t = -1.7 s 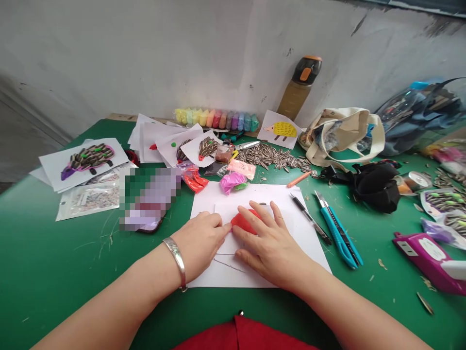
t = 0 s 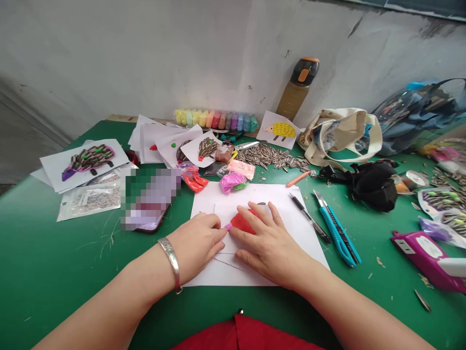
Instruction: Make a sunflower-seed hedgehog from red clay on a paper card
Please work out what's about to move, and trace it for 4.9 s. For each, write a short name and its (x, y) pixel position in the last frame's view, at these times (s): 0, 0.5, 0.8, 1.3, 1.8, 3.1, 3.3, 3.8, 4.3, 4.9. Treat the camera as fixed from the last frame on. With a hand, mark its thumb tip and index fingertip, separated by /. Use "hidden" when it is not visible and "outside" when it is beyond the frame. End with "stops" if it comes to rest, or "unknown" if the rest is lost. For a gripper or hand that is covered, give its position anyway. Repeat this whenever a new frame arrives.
left hand: (223, 240)/(224, 242) (221, 234)/(225, 237) (221, 233)/(229, 231) (222, 235)/(230, 233) (222, 236)/(229, 234) (221, 238)/(229, 235) (223, 237)/(229, 233) (224, 237)/(227, 237) (224, 237)/(228, 235) (222, 237)/(228, 230)
right hand: (239, 251)/(231, 232) (235, 252)/(228, 229) (237, 256)/(230, 235) (239, 251)/(230, 239) (239, 252)/(230, 235) (242, 252)/(231, 229) (241, 253)/(230, 228) (240, 254)/(231, 225) (238, 252)/(231, 223) (250, 245)/(243, 213)

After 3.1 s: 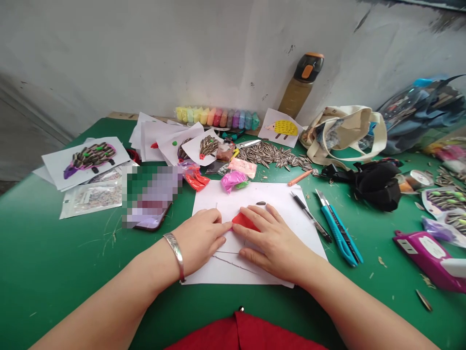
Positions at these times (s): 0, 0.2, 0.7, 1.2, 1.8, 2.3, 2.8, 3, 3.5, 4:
single sunflower seed: (261, 203) (261, 203) (261, 203) (261, 203) (261, 203) (261, 203) (261, 203) (259, 190) (260, 190) (246, 204)
paper card with red clay hedgehog: (245, 225) (245, 225) (245, 225) (245, 225) (245, 225) (251, 226) (254, 216) (254, 214) (249, 213) (249, 213)
left hand: (222, 237)/(230, 234) (224, 235)/(230, 232) (225, 236)/(228, 235) (225, 236)/(229, 234) (223, 236)/(229, 229) (225, 238)/(230, 219) (231, 230)/(232, 209) (229, 230)/(232, 208) (230, 230)/(232, 207) (229, 239)/(234, 210)
right hand: (243, 251)/(232, 227) (242, 252)/(231, 227) (241, 252)/(232, 224) (239, 251)/(232, 222) (251, 244)/(244, 212) (264, 272)/(255, 251) (273, 199)/(263, 196) (266, 192)/(258, 194) (269, 190)/(261, 194) (255, 207)/(251, 213)

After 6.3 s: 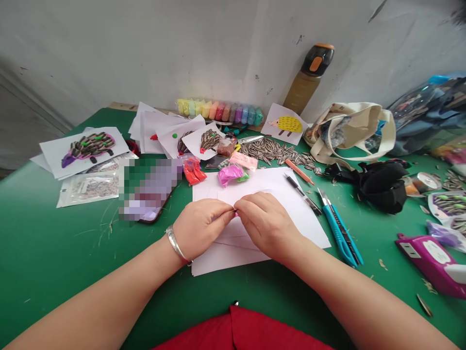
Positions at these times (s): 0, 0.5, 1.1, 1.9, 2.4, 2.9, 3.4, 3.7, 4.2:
left hand: (234, 212)/(236, 221) (230, 207)/(230, 199) (231, 230)/(235, 204) stops
right hand: (245, 212)/(236, 214) (250, 205)/(242, 210) (243, 211)/(238, 213) (243, 212)/(238, 215) (242, 211)/(237, 216) (238, 207)/(232, 211) (237, 207)/(231, 210) stops

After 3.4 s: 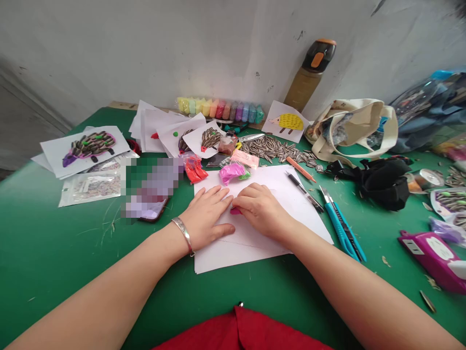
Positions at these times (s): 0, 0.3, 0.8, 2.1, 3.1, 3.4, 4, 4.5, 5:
right hand: (238, 205)/(232, 208) (240, 203)/(235, 209) (236, 204)/(230, 210) (240, 202)/(239, 209) (242, 201)/(239, 208) (244, 204)/(242, 211) (244, 204)/(240, 213) stops

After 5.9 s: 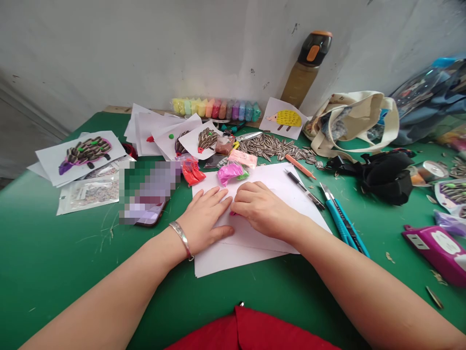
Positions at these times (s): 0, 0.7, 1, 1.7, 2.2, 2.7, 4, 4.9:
right hand: (237, 211)/(237, 216) (237, 212)/(236, 216) (245, 200)/(240, 206) (246, 225)/(241, 231) (245, 226)/(241, 234) (244, 230)/(241, 236) (257, 222)/(244, 222) (253, 228)/(244, 235)

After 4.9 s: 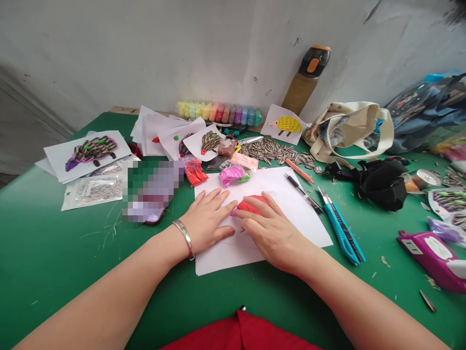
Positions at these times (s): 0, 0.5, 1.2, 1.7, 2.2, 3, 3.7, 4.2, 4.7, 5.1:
single sunflower seed: (243, 229) (273, 198) (277, 190) (268, 199) (279, 192) stops
right hand: (254, 228)/(245, 235) (279, 198)/(273, 201) (284, 189)/(277, 192) (277, 200)/(267, 201) (271, 216)/(256, 213) (268, 223)/(245, 216) (260, 221)/(241, 212) (255, 222)/(237, 215) (253, 224)/(235, 219) (258, 221)/(237, 215)

